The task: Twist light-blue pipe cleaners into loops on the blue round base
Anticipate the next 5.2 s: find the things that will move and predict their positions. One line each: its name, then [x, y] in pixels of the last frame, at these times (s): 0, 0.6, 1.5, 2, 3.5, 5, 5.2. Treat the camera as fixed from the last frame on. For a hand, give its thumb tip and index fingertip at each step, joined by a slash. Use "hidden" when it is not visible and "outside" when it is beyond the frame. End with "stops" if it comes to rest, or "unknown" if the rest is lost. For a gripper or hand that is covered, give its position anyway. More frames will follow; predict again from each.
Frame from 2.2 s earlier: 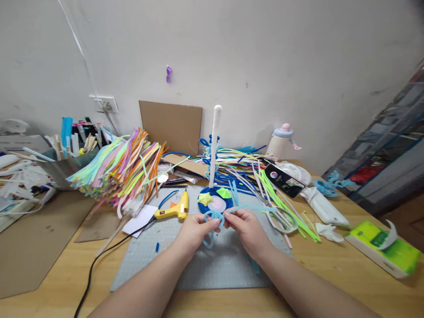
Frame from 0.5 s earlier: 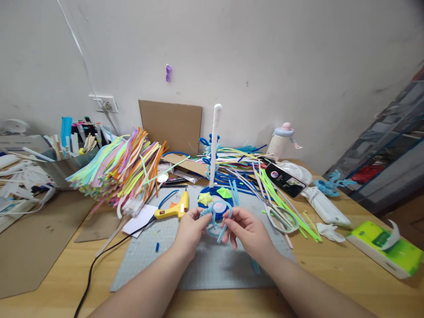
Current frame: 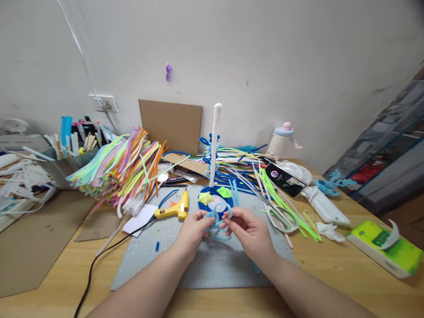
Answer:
light-blue looped pipe cleaner piece: [215, 221] [216, 217] [224, 225] [224, 229] [217, 221] stops
left hand: [217, 219]/[214, 219] [216, 217]/[212, 216] [227, 227]/[221, 222] [225, 230]/[222, 224] [224, 223]/[221, 221] stops
right hand: [227, 220]/[224, 218] [222, 226]/[221, 220] [223, 220]/[222, 221] [230, 207]/[232, 211] [222, 223]/[223, 221] stops

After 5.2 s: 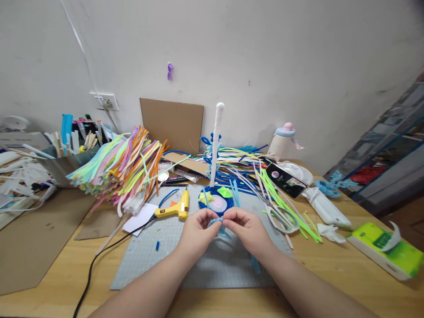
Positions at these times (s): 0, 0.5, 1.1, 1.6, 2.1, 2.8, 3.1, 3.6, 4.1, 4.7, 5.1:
light-blue looped pipe cleaner piece: [219, 222] [220, 225] [219, 221] [220, 221] [218, 220] [224, 229] [222, 225] [218, 220] stops
left hand: [224, 222]/[219, 221] [225, 223]/[219, 222] [220, 217]/[213, 218] [220, 217]/[214, 219] [221, 218]/[219, 217] [224, 222]/[224, 225] [224, 220]/[229, 225] [223, 222]/[223, 222] [223, 222]/[221, 229] [227, 228]/[224, 232] [224, 220]/[226, 225]
right hand: [223, 221]/[224, 222] [224, 221]/[226, 224] [219, 224]/[221, 226] [220, 222]/[220, 224] [222, 220]/[222, 225] [222, 222]/[221, 227] [225, 215]/[227, 218] [233, 207]/[230, 208] [229, 214]/[228, 212] [225, 219]/[226, 221] [226, 216]/[226, 217]

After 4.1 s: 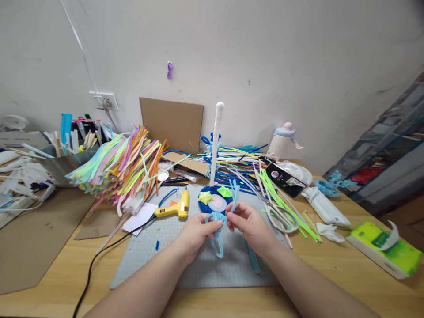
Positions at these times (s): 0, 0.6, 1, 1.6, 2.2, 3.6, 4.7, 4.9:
left hand: [223, 222]/[221, 229] [227, 228]/[224, 232] [224, 219]/[226, 225] [225, 221]/[227, 228] [226, 221]/[230, 231] [223, 224]/[223, 228] [224, 222]/[216, 227] [223, 222]/[218, 227]
right hand: [229, 214]/[228, 211] [225, 219]/[226, 220] [226, 216]/[226, 217] [227, 216]/[227, 217] [226, 216]/[227, 218] [234, 209]/[232, 210] [230, 215]/[237, 221] [231, 215]/[237, 222]

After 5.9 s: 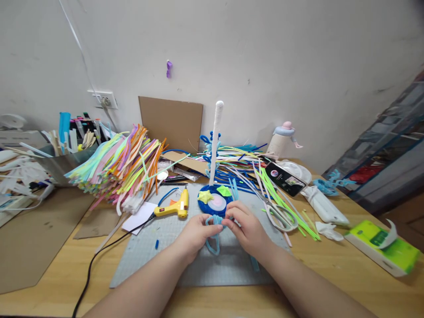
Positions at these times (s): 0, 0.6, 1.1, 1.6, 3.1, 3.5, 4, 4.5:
left hand: [226, 227]/[220, 229] [223, 221]/[218, 221] [219, 217]/[221, 213] [221, 220]/[222, 213] [221, 220]/[221, 221] [222, 223]/[221, 223] [222, 222]/[222, 222] [224, 225]/[221, 226]
right hand: [227, 220]/[227, 224] [225, 221]/[224, 222] [222, 218]/[218, 217] [226, 222]/[223, 226] [230, 219]/[223, 222] [232, 215]/[223, 217] [226, 219]/[223, 220] [233, 216]/[225, 222]

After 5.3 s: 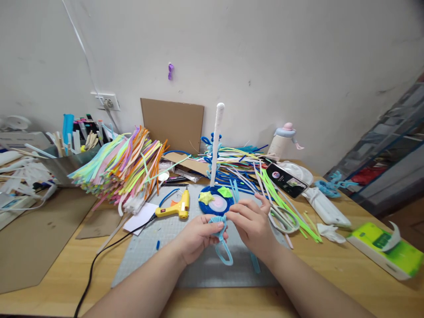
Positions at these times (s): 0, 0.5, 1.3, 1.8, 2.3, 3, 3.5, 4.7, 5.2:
light-blue looped pipe cleaner piece: [220, 225] [220, 224] [219, 226] [220, 228] [219, 226] [217, 225] [219, 222] [219, 218] [217, 215]
left hand: [225, 224]/[225, 227] [226, 224]/[228, 227] [230, 230]/[227, 232] [231, 233]/[226, 236] [229, 228]/[226, 231] [226, 226]/[224, 232] [227, 222]/[229, 229] [219, 213]/[221, 220] [221, 218]/[221, 220]
right hand: [234, 216]/[226, 219] [227, 216]/[224, 217] [226, 221]/[225, 222] [225, 219]/[228, 221] [228, 214]/[226, 218] [224, 220]/[223, 223] [227, 217]/[227, 223] [235, 206]/[231, 198] [236, 208]/[235, 217]

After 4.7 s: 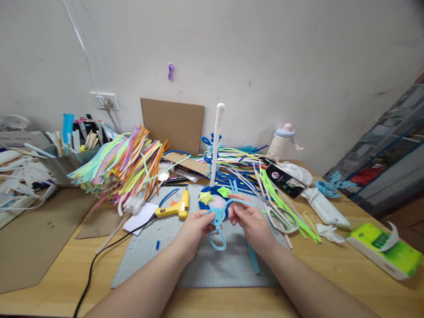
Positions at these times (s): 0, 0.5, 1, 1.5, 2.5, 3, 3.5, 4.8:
left hand: [219, 213]/[221, 220] [221, 218]/[221, 220] [217, 214]/[215, 215] [222, 220]/[217, 223] stops
right hand: [235, 206]/[231, 198] [236, 208]/[235, 217] [224, 224]/[223, 224] [222, 221]/[225, 220] [223, 223]/[220, 230] [227, 210]/[224, 217] [225, 219]/[221, 221] [232, 210]/[233, 212]

